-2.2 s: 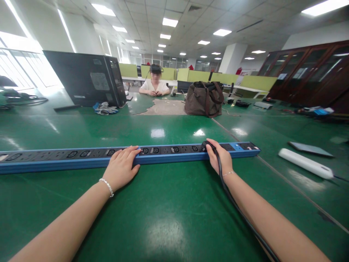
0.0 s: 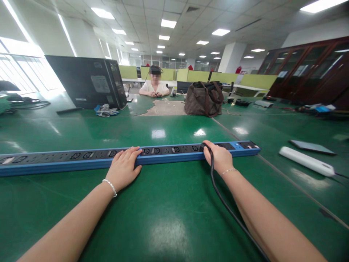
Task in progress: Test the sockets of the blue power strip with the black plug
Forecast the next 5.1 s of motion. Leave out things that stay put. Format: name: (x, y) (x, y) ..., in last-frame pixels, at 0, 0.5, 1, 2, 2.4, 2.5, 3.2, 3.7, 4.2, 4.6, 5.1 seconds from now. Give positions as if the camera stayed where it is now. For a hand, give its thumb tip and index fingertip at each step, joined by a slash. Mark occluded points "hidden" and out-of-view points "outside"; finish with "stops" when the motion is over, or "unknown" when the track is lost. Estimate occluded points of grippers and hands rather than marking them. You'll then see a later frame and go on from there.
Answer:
black plug with cable: (204, 146) (204, 147) (206, 146) (207, 146) (225, 135) (217, 140) (170, 146) stops
right hand: (205, 147)/(203, 142) (205, 148)/(204, 142) (205, 146)/(205, 145) (205, 146)/(205, 145) (228, 135)/(221, 137) (224, 136)/(218, 137) (170, 141)/(168, 140) (166, 146)/(165, 141) (170, 144)/(168, 141) (172, 143)/(169, 141) (169, 143)/(167, 141)

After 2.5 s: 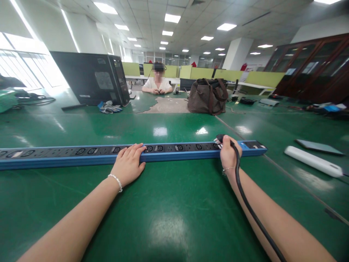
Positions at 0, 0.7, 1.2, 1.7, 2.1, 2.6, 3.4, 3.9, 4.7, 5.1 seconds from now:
black plug with cable: (222, 139) (174, 144) (173, 145) (175, 145) (176, 144) (173, 145) (174, 146) (171, 150) stops
right hand: (229, 135)/(223, 136) (175, 139)/(172, 137) (170, 143)/(169, 139) (174, 142)/(172, 139) (176, 141)/(173, 139) (173, 140)/(171, 138) (171, 144)/(169, 140) (169, 147)/(167, 142) (168, 148)/(167, 143) (168, 150)/(167, 142)

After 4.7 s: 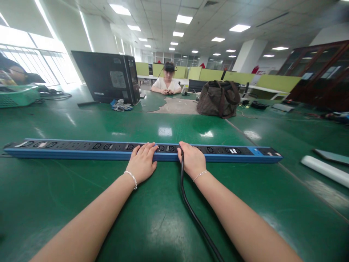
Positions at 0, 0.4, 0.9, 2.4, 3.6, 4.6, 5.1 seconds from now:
black plug with cable: (181, 148) (181, 149) (182, 149) (183, 147) (170, 156) (145, 144) (149, 145)
left hand: (155, 161)/(158, 148) (155, 160)/(158, 147) (155, 160)/(158, 147) (155, 161)/(159, 147) (176, 161)/(171, 152) (146, 146)/(145, 140) (149, 146)/(147, 139)
right hand: (179, 149)/(178, 143) (180, 151)/(178, 143) (180, 150)/(180, 143) (180, 147)/(180, 143) (172, 157)/(167, 149) (182, 151)/(180, 139) (181, 150)/(179, 141)

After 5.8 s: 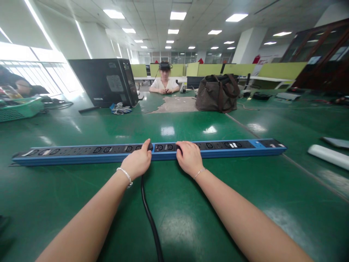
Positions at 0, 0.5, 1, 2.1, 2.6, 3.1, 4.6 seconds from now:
black plug with cable: (149, 146) (148, 147) (148, 148) (149, 146) (147, 146) (121, 131) (115, 147)
left hand: (150, 150)/(147, 140) (150, 150)/(148, 141) (154, 153)/(148, 141) (151, 147)/(149, 144) (151, 146)/(150, 143) (123, 131)/(123, 127) (116, 145)/(114, 145)
right hand: (178, 150)/(175, 144) (178, 151)/(174, 147) (178, 151)/(174, 147) (178, 150)/(174, 147) (170, 155)/(171, 145) stops

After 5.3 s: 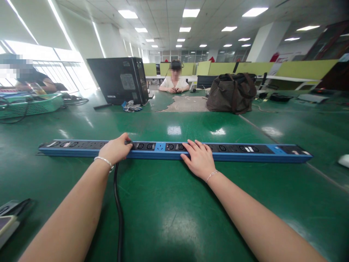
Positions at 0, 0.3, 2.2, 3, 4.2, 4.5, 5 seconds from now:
black plug with cable: (128, 143) (128, 144) (134, 137) (158, 143) (160, 145) (161, 145) (158, 147)
left hand: (132, 144)/(130, 143) (132, 144)/(129, 143) (137, 139)/(140, 137) (160, 141)/(157, 142) (162, 143)/(159, 144) (163, 143)/(160, 144) (153, 151)/(152, 141)

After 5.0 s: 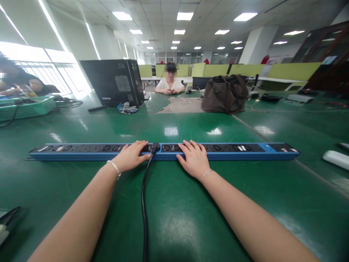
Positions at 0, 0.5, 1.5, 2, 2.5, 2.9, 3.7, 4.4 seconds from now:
black plug with cable: (155, 148) (155, 150) (156, 151) (156, 150) (164, 138) (185, 133) (189, 144) (189, 145)
left hand: (150, 152)/(149, 142) (149, 155)/(148, 144) (151, 155)/(150, 144) (152, 155)/(152, 145) (156, 156)/(152, 144) stops
right hand: (178, 155)/(178, 145) (153, 155)/(153, 145) (155, 153)/(153, 145) (156, 151)/(152, 144) (163, 139)/(161, 132) (183, 136)/(181, 128) (189, 146)/(184, 140) (189, 146)/(186, 140)

